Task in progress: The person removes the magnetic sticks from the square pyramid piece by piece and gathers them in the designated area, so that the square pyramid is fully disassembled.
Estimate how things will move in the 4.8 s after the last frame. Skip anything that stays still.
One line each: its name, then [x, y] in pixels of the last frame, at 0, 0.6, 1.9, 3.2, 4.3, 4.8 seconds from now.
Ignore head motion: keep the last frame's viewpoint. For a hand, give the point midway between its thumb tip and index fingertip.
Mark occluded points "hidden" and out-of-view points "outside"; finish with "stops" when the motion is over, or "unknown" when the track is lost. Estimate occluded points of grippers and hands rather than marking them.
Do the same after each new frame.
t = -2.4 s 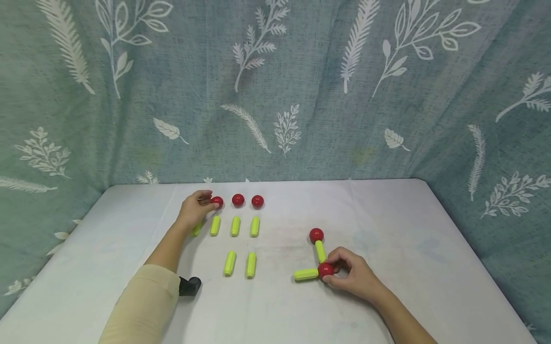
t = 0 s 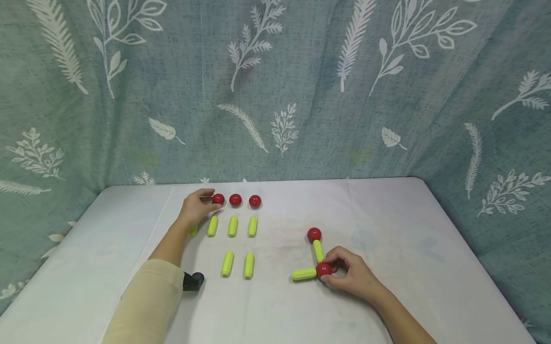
red magnetic ball: [314, 235] [314, 235] [295, 244] [287, 240] [219, 203] [202, 200]
red magnetic ball: [324, 270] [323, 272] [326, 264] [333, 257] stops
yellow-green magnetic stick: [319, 251] [319, 251] [310, 253] [314, 257] stops
yellow-green magnetic stick: [304, 274] [304, 274] [316, 281] [333, 280] stops
left hand: [208, 197] [219, 207] [293, 246] [286, 240] [216, 202] [195, 197]
right hand: [311, 270] [311, 272] [314, 264] [317, 256] stops

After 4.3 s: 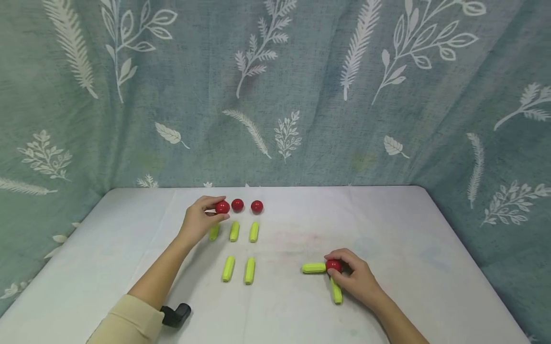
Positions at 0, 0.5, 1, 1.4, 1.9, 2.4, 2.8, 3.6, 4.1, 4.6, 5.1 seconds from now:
red magnetic ball: [222, 207] [205, 204] stops
left hand: [218, 207] [198, 201] [195, 201] [192, 201] [186, 206] [194, 209] [217, 219] [272, 239] [302, 257] [310, 269] [304, 269]

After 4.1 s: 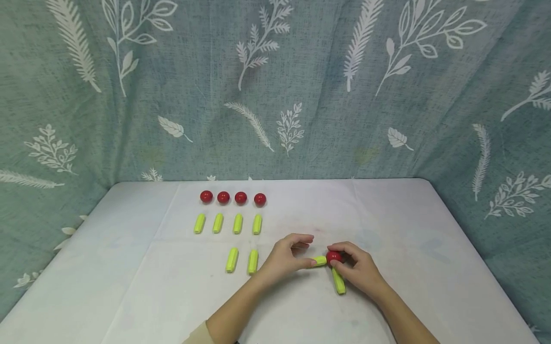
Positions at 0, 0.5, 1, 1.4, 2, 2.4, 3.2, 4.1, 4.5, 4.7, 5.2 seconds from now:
yellow-green magnetic stick: [317, 261] [315, 261] [310, 261] [304, 254] [267, 250] [236, 249] [212, 256] stops
yellow-green magnetic stick: [338, 281] [338, 282] [340, 280] [331, 277] [327, 275] [327, 276] [327, 276] [327, 277] [324, 274] [325, 275] [320, 271]
left hand: [304, 249] [312, 261] [307, 260] [297, 251] [260, 247] [229, 245] [205, 253] [207, 257] [204, 257] stops

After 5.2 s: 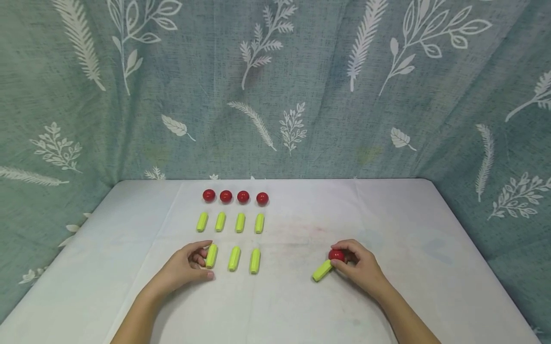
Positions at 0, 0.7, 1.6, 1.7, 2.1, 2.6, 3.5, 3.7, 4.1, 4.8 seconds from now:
red magnetic ball: [336, 256] [335, 257] [334, 258] [333, 259] [333, 259] [333, 262] [332, 254] [328, 248] [320, 237] [314, 211]
yellow-green magnetic stick: [322, 270] [319, 269] [317, 268] [317, 268] [316, 268] [315, 268] [291, 261] [279, 259] [256, 257] [193, 254]
left hand: [203, 256] [211, 253] [271, 259] [278, 259] [304, 264] [311, 269] [289, 258] [277, 256] [253, 253] [191, 249]
right hand: [321, 255] [321, 256] [319, 258] [319, 259] [319, 260] [319, 262] [318, 253] [315, 248] [307, 237] [300, 209]

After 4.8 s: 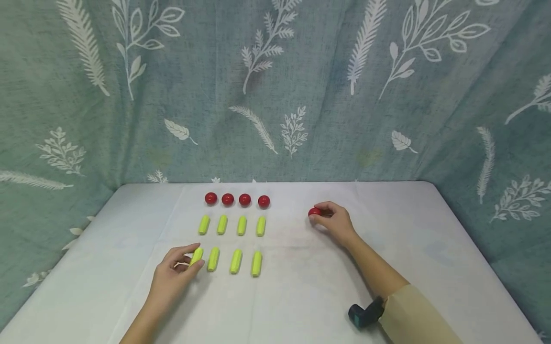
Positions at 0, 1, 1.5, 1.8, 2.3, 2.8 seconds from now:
red magnetic ball: [315, 214] [286, 200] stops
left hand: [193, 252] [188, 249] [188, 250] [187, 249] [184, 247] [179, 240]
right hand: [301, 212] [273, 198] [270, 199] [271, 198] [271, 197] [274, 201]

